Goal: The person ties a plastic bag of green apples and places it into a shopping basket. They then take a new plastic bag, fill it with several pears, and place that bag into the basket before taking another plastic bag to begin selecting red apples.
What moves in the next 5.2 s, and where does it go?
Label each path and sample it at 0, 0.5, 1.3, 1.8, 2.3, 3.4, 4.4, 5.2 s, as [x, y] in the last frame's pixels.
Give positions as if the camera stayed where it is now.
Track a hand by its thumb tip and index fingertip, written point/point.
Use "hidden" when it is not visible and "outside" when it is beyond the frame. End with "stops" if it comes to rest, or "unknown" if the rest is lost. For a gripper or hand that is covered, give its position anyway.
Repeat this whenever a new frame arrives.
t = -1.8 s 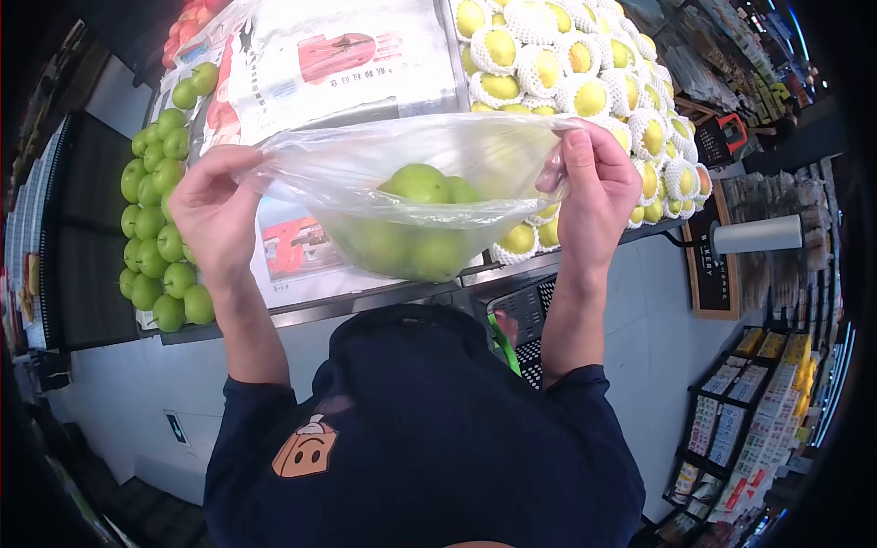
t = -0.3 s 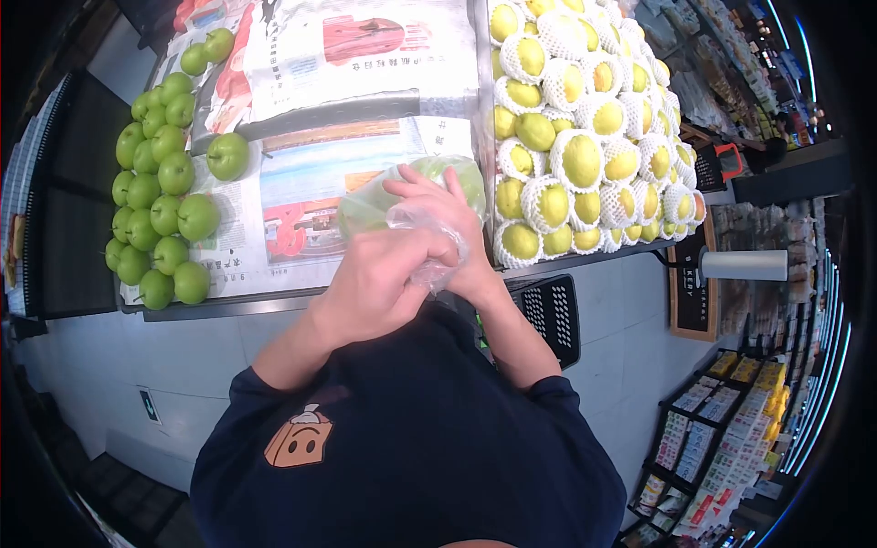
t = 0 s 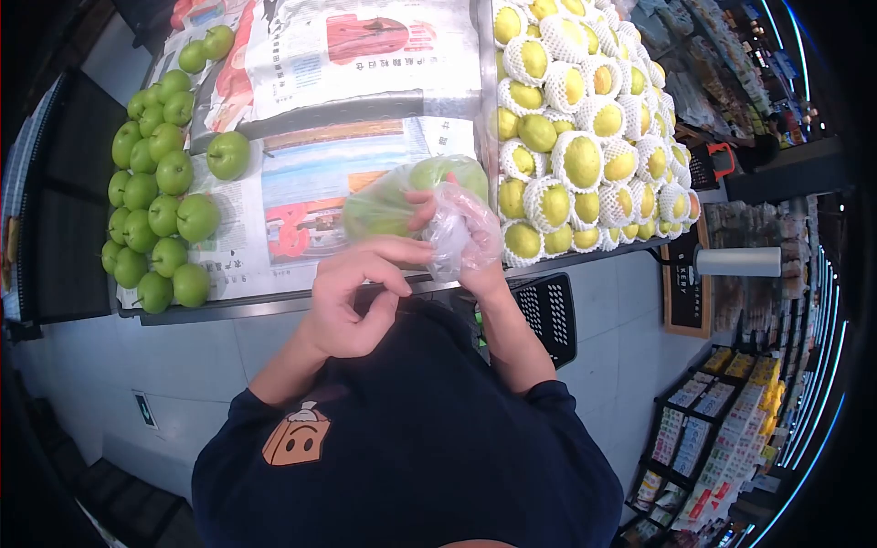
plastic bag of green apples: [411, 208] [438, 236] [558, 384] [617, 362] [596, 350] [557, 325] [626, 346] [626, 346]
black shopping basket with green handle: [539, 318] [539, 318] [539, 318] [539, 318] [539, 318] [539, 318] [539, 318] [646, 341]
left hand: [393, 285]/[401, 289] [294, 250]/[305, 236] [543, 312]/[565, 337] [538, 358]/[533, 354] [521, 358]/[522, 357] [524, 350]/[524, 351] [555, 343]/[546, 341] [593, 335]/[588, 331]
right hand: [434, 228]/[422, 205] [519, 211]/[509, 222] [675, 411]/[662, 415] [606, 367]/[600, 362] [555, 362]/[557, 356] [510, 337]/[512, 337] [520, 368]/[516, 363] [587, 363]/[581, 361]

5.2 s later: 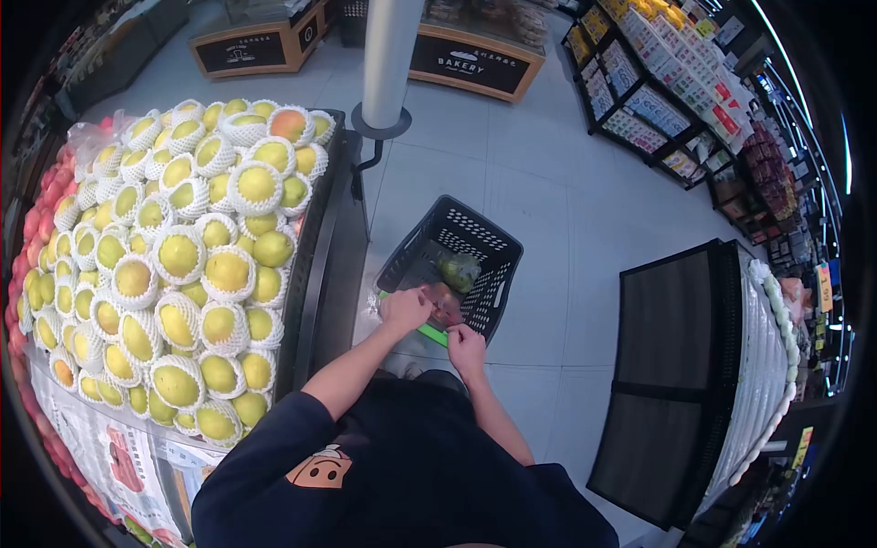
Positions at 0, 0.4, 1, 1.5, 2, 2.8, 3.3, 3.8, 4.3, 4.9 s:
black shopping basket with green handle: [449, 271] [459, 246] [466, 204] [461, 172] [436, 145] [393, 111] [368, 95] [338, 88] [304, 87] [268, 87]
left hand: [427, 303]/[422, 302] [450, 285]/[444, 286] [473, 234]/[469, 238] [477, 190]/[476, 194] [472, 156]/[475, 164] [432, 111]/[433, 112] [393, 93]/[392, 98] [359, 84]/[358, 88] [327, 77]/[327, 81] [290, 75]/[291, 78]
right hand: [455, 330]/[451, 331] [484, 300]/[479, 299] [514, 232]/[509, 232] [515, 178]/[513, 181] [500, 139]/[496, 141] [445, 89]/[445, 93] [408, 74]/[407, 78] [373, 67]/[371, 71] [338, 64]/[338, 68] [302, 60]/[302, 64]

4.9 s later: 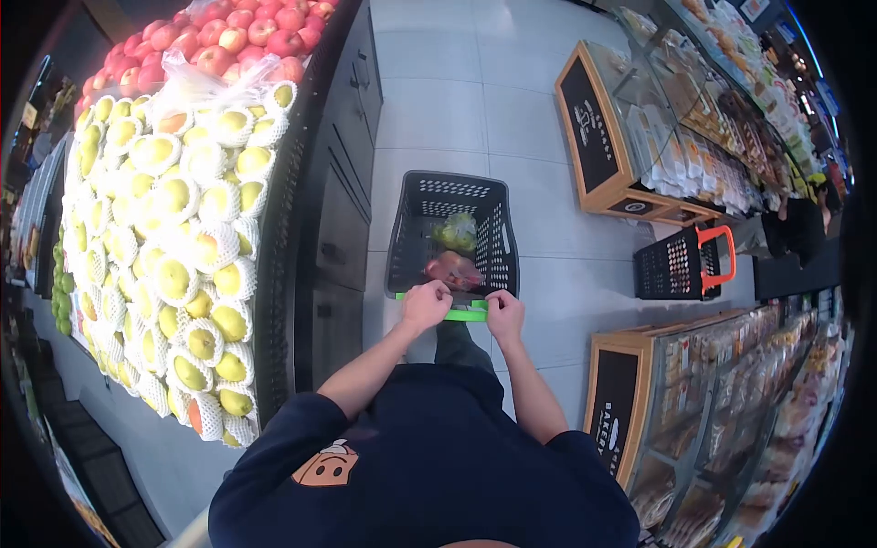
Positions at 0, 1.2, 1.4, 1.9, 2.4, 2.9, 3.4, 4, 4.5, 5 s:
black shopping basket with green handle: [454, 240] [434, 146] [427, 133] [427, 114] stops
clear plastic bag: [206, 85] [206, 85] [206, 85] [206, 85] [206, 85] [216, 87] [259, 85] [343, 132] [343, 194] [368, 215]
left hand: [446, 296]/[447, 295] [434, 147]/[436, 148] [425, 130]/[428, 132] [414, 100]/[416, 102] [407, 94]/[407, 93] [281, 66]/[248, 65] [299, 63]/[294, 65] [388, 98]/[374, 107] [366, 219]/[352, 222] [380, 240]/[364, 247]
right hand: [494, 297]/[489, 298] [472, 142]/[471, 147] [463, 131]/[462, 135] [453, 109]/[452, 113] [444, 105]/[441, 113] [416, 86]/[411, 88] [402, 95]/[390, 93] [394, 107]/[369, 111] [379, 176]/[339, 158] [364, 171]/[369, 168]

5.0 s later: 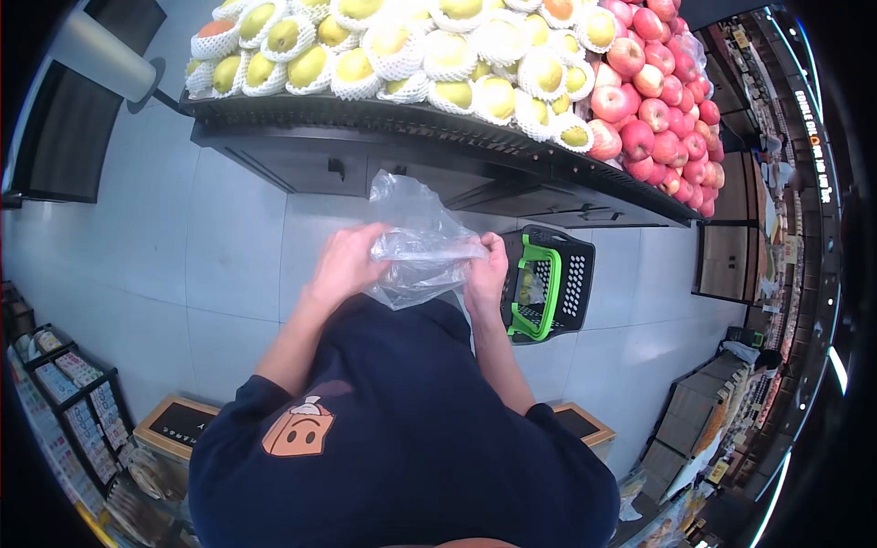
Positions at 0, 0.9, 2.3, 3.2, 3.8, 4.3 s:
clear plastic bag: [418, 244] [458, 261] [502, 234] [521, 196] [504, 122] [528, 94]
pear in white foam net: [536, 115] [536, 115] [536, 115] [536, 115] [536, 115] [538, 87]
left hand: [389, 255]/[381, 237] [467, 291]/[468, 282] [481, 216]/[487, 196] [493, 193]/[512, 166] [453, 123]/[480, 97] [496, 97]/[515, 64]
right hand: [474, 237]/[477, 243] [476, 257]/[477, 246] [539, 250]/[545, 233] [555, 217]/[555, 185] [564, 151]/[560, 116] [529, 86]/[558, 48]

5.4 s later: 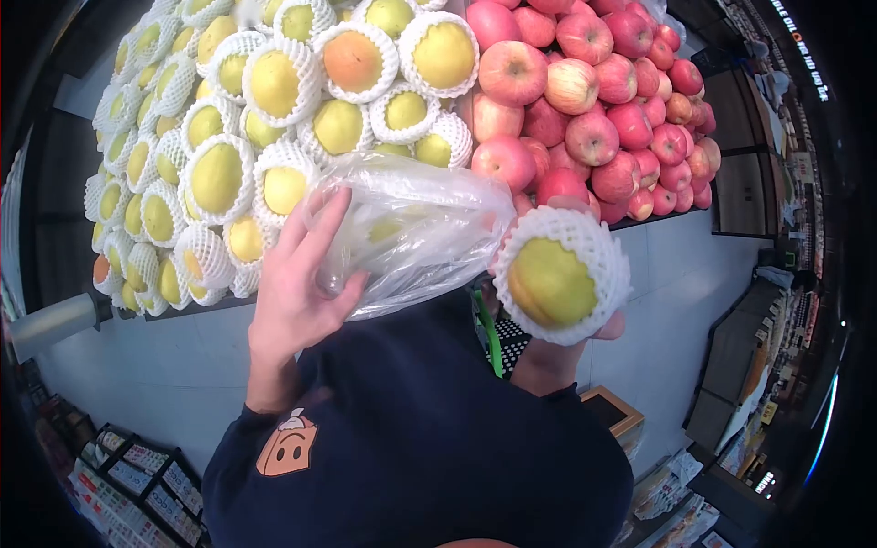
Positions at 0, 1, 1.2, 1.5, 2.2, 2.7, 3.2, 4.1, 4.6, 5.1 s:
clear plastic bag: [411, 233] [348, 239] [348, 249] [332, 270] [401, 235] [398, 215] [392, 223] [436, 193] stops
pear in white foam net: [558, 277] [418, 198] [424, 206] [413, 203] [420, 191] [429, 203] [441, 198] stops
large pear in white foam net: [217, 178] [217, 178] [217, 178] [217, 178] [217, 178] [217, 178] [217, 178] [216, 178] [342, 255] [364, 246]
left hand: [353, 279]/[347, 192] [338, 280]/[317, 178] [334, 293]/[315, 190] [348, 322]/[319, 228] [372, 273]/[383, 254] [362, 253]/[344, 205] [366, 242]/[364, 197] [234, 208]/[195, 154] [243, 269]/[315, 208] [321, 290]/[320, 191]
right hand: [606, 311]/[553, 204] [411, 214]/[413, 166] [418, 220]/[420, 165] [393, 216]/[399, 171] [406, 215]/[421, 164] [423, 217]/[437, 162] [445, 259]/[430, 179] [362, 297]/[355, 291] [354, 331]/[378, 195] [381, 315]/[440, 182]

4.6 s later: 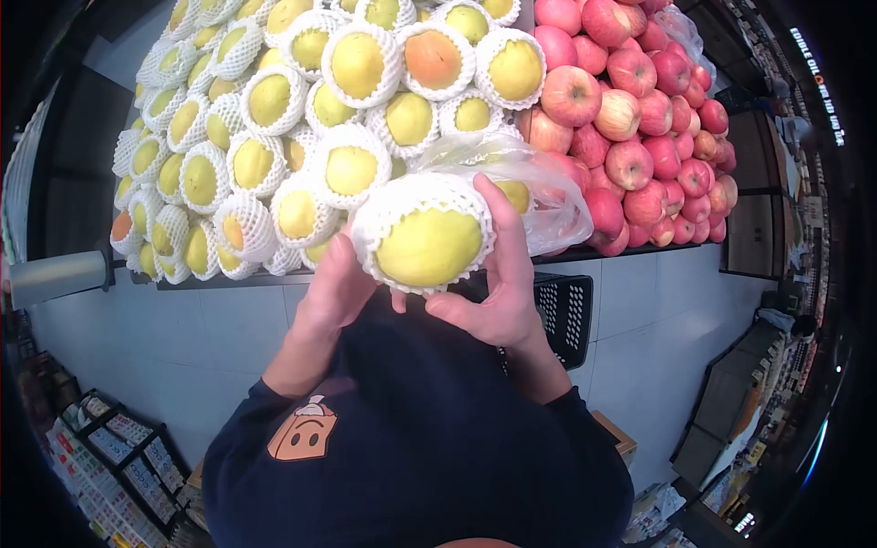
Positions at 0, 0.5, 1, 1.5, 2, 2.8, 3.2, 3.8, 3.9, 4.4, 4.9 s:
clear plastic bag: [528, 192] [528, 192] [528, 192] [474, 208] [451, 205] [459, 177] [460, 200] [454, 197] [451, 200] [442, 201] [442, 201]
large pear in white foam net: [423, 236] [449, 230] [563, 252] [495, 226] [440, 206] [439, 190] stops
left hand: [326, 234]/[393, 189] [413, 264]/[411, 172] [396, 248]/[390, 204] [416, 264]/[436, 179] [379, 258]/[391, 156] [440, 219]/[457, 192] [410, 233]/[421, 142] [395, 243]/[404, 228] [393, 252]/[402, 238] [269, 253]/[250, 233] [264, 251]/[233, 210]
right hand: [429, 310]/[469, 183] [459, 296]/[519, 182] [565, 323]/[596, 211] [517, 245]/[491, 172] [426, 244]/[447, 172] [490, 245]/[494, 190] [501, 224]/[522, 153] [505, 197]/[514, 171] [501, 205]/[508, 184] [365, 273]/[357, 267] [336, 291]/[326, 281]

